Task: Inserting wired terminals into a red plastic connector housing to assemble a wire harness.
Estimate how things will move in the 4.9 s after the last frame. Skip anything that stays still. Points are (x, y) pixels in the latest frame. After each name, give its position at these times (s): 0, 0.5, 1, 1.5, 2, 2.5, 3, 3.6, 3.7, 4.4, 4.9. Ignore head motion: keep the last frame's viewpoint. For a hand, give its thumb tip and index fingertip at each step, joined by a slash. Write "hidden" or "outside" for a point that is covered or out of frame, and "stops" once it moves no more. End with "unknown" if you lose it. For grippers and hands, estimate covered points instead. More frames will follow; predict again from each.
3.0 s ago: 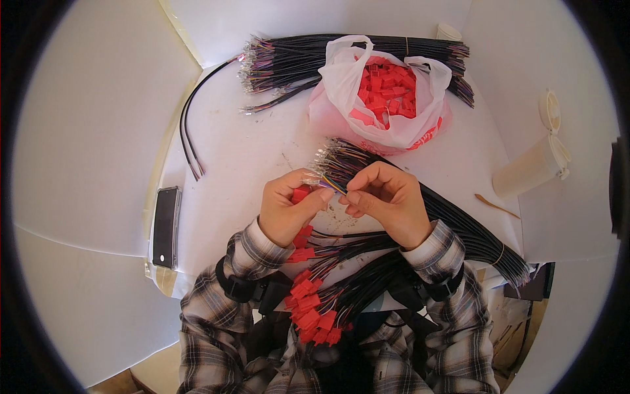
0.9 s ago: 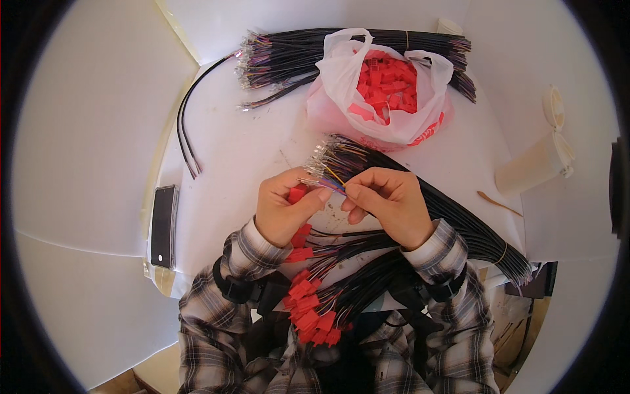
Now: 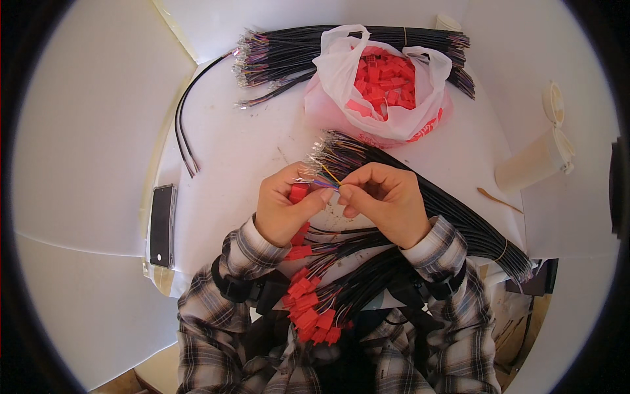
red plastic connector housing: (298, 192) (299, 191) (303, 193) (303, 197) (300, 197) (298, 196) (297, 198) (295, 197) (295, 196) (295, 193) (313, 203)
left hand: (325, 193)/(327, 184) (323, 190)/(323, 183) (326, 188)/(327, 183) (330, 196)/(329, 187) (327, 190)/(327, 187) (326, 192)/(327, 189) (325, 194)/(326, 190) (320, 193)/(320, 188) (317, 190)/(318, 184) (316, 191)/(326, 170) (338, 203)/(345, 179)

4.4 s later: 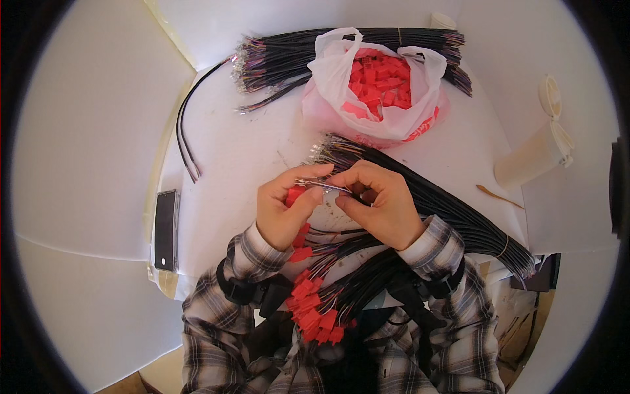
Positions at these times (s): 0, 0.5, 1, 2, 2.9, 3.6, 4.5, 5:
red plastic connector housing: (294, 195) (313, 204) (291, 194) (290, 192) (289, 194) (292, 197) stops
black cable with colored terminal wires: (338, 188) (342, 179) (341, 185) (344, 186) (334, 183) (333, 181) (333, 183) (331, 177)
left hand: (316, 192)/(324, 172) (338, 204)/(344, 180) (316, 183)/(323, 173) (314, 180)/(320, 175) (315, 184)/(321, 174) (318, 190)/(321, 174) (322, 191)/(321, 184) (320, 192)/(324, 178)
right hand: (342, 200)/(335, 184) (343, 189)/(341, 181) (339, 194)/(337, 188) (357, 177)/(338, 179) (345, 188)/(337, 179) (345, 191)/(343, 181) (343, 189)/(344, 187) (337, 187)/(339, 183)

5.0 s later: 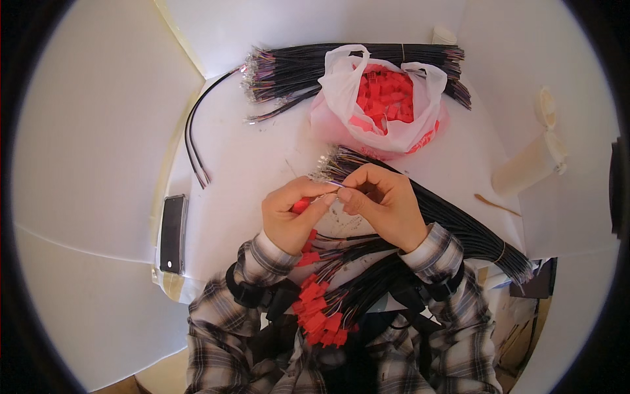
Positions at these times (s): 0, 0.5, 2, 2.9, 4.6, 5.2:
red plastic connector housing: (301, 206) (312, 217) (320, 180) stops
black cable with colored terminal wires: (338, 185) (335, 172) (377, 165) (373, 173) (361, 182) (359, 183)
left hand: (327, 199)/(331, 187) (315, 189)/(330, 174) (324, 195)/(322, 163) (328, 198)/(322, 174) (319, 190)/(312, 170) (320, 190)/(313, 173)
right hand: (343, 195)/(346, 191) (338, 182)/(344, 176) (357, 178)/(366, 176) (358, 188)/(366, 181) (347, 191)/(357, 180) (346, 192)/(352, 181)

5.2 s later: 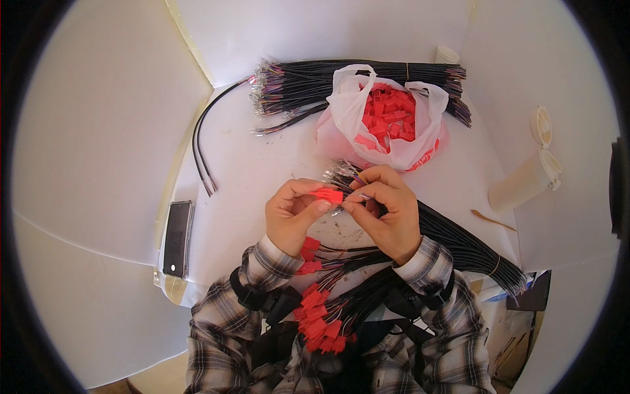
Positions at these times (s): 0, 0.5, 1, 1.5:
right hand: (349, 206)/(355, 196) (351, 200)/(355, 190) (346, 205)/(349, 196) (356, 196)/(363, 191)

